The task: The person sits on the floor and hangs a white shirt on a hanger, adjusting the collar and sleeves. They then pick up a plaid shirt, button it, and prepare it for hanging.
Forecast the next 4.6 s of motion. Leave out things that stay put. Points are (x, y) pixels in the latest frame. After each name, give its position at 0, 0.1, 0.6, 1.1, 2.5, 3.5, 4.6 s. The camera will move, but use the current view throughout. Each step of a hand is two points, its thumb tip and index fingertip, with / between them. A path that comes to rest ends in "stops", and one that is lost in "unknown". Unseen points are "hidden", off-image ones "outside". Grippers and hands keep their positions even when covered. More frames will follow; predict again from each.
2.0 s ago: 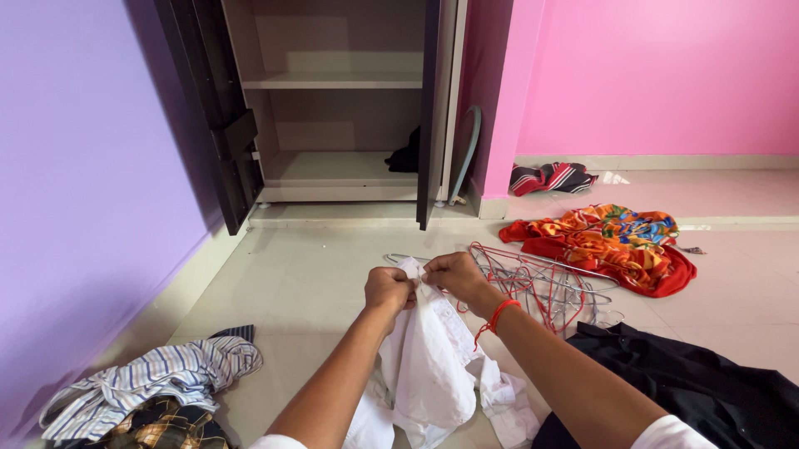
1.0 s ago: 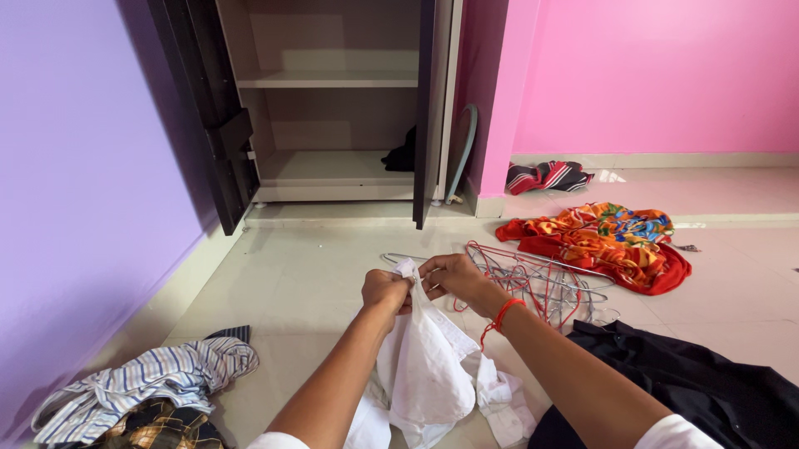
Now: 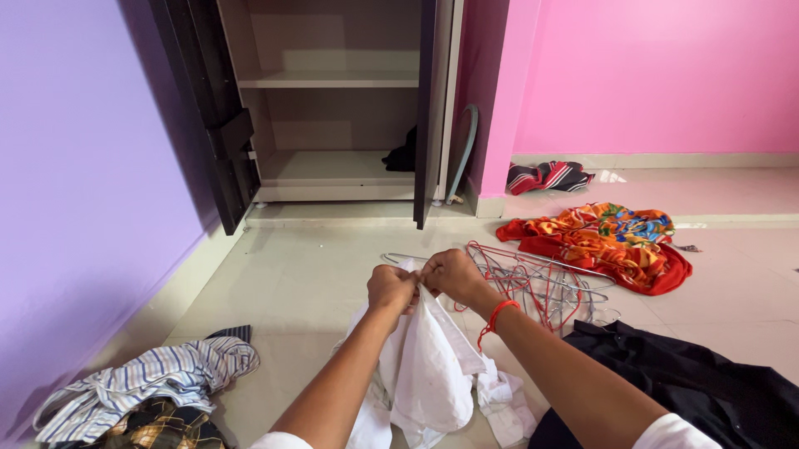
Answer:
left hand: (418, 273)/(416, 286) (417, 276)/(416, 285) (417, 271)/(419, 284) (415, 280)/(412, 273) (420, 275)/(406, 287) (411, 264)/(405, 270) (423, 278)/(417, 287)

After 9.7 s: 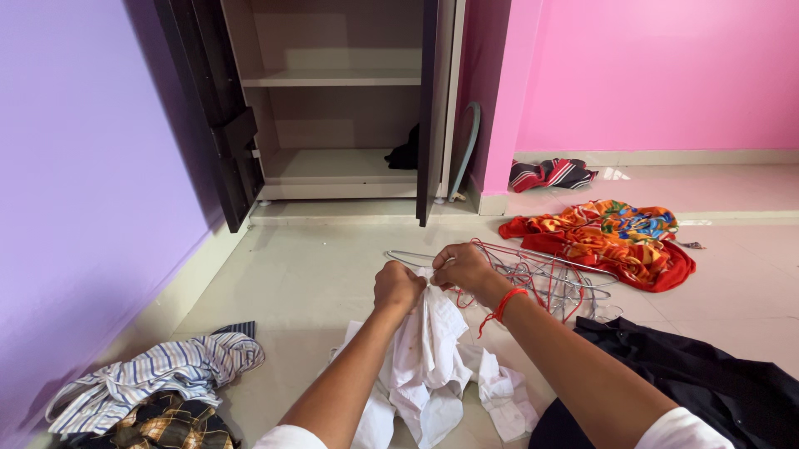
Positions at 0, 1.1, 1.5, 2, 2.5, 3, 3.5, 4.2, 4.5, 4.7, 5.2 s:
left hand: (424, 281)/(418, 289) (420, 274)/(416, 288) (421, 275)/(418, 287) (421, 277)/(416, 285) (427, 274)/(425, 285) (421, 278)/(420, 286) (437, 272)/(424, 294) (433, 287)/(438, 292) (401, 272)/(390, 300) (407, 286)/(406, 295) (427, 280)/(430, 282)
right hand: (435, 278)/(436, 269) (430, 278)/(436, 286) (433, 278)/(436, 283) (434, 278)/(434, 286) (431, 282)/(434, 285) (428, 281)/(427, 284) (437, 265)/(442, 274) (425, 277)/(429, 289) (430, 272)/(418, 256) (434, 284)/(420, 268) (425, 272)/(429, 288)

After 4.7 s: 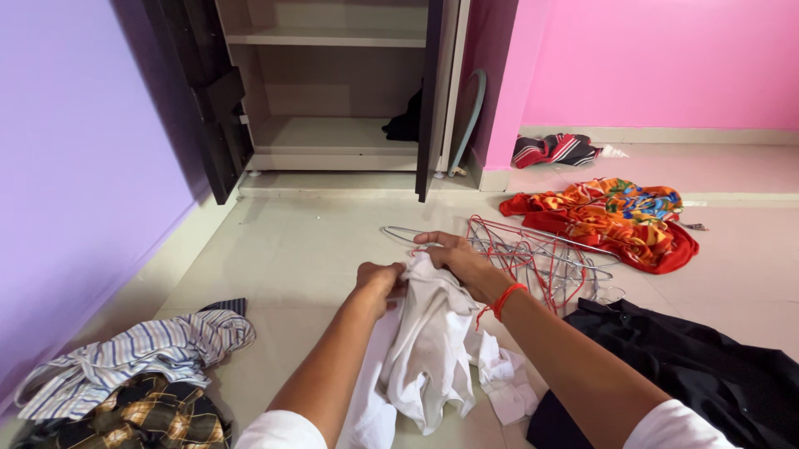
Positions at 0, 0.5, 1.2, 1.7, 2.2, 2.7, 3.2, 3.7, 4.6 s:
white shirt: (424, 345) (422, 350) (429, 336) (434, 335) (444, 317) (428, 325) (436, 317) (442, 303) (417, 273)
left hand: (404, 265)/(403, 274) (426, 259)/(429, 262) (414, 245)/(413, 253) (430, 244)/(428, 253) (403, 301)/(396, 313) (387, 200)/(398, 195) (416, 205)/(429, 179) (419, 266)/(413, 248) (374, 163)/(365, 160)
right hand: (433, 264)/(419, 247) (424, 251)/(427, 267) (437, 231)/(427, 237) (452, 238)/(445, 220) (456, 215)/(457, 202) (451, 233)/(449, 235) (425, 216)/(425, 207) (464, 178)/(456, 174) (486, 171)/(471, 185)

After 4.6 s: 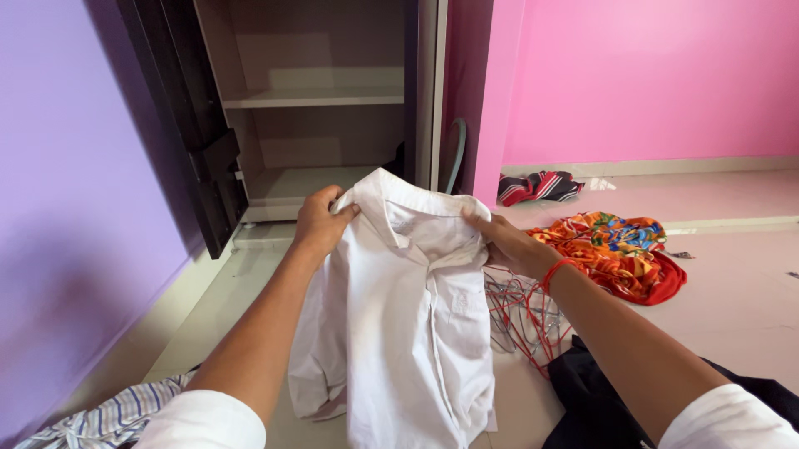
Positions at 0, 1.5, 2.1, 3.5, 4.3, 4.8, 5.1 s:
white shirt: (406, 314) (403, 324) (407, 370) (407, 381) (403, 372) (412, 356) (412, 356)
tangled bunch of red and grey wire hangers: (524, 312) (524, 312) (524, 312) (524, 312) (499, 287) stops
left hand: (358, 208)/(349, 206) (331, 228)/(333, 226) (347, 281)/(351, 282) (411, 361)/(394, 339) stops
right hand: (467, 211)/(455, 223) (471, 240)/(459, 241) (465, 276)/(473, 262) (428, 356)/(430, 351) (483, 338)/(493, 324) (481, 306)/(490, 308) (479, 328)/(497, 313)

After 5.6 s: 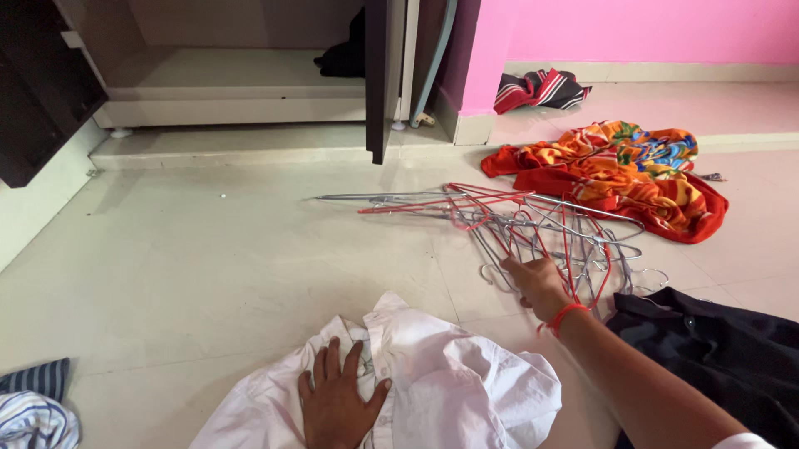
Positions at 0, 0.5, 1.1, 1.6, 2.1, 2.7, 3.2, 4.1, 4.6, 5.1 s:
right hand: (504, 263)/(515, 284) (487, 286)/(510, 284) (522, 246)/(501, 275) (550, 230)/(531, 260) (547, 245)/(527, 276) (530, 251)/(534, 276) (504, 282)/(534, 270) (523, 282)/(539, 253) (534, 257)/(549, 288) (525, 271)/(551, 255)

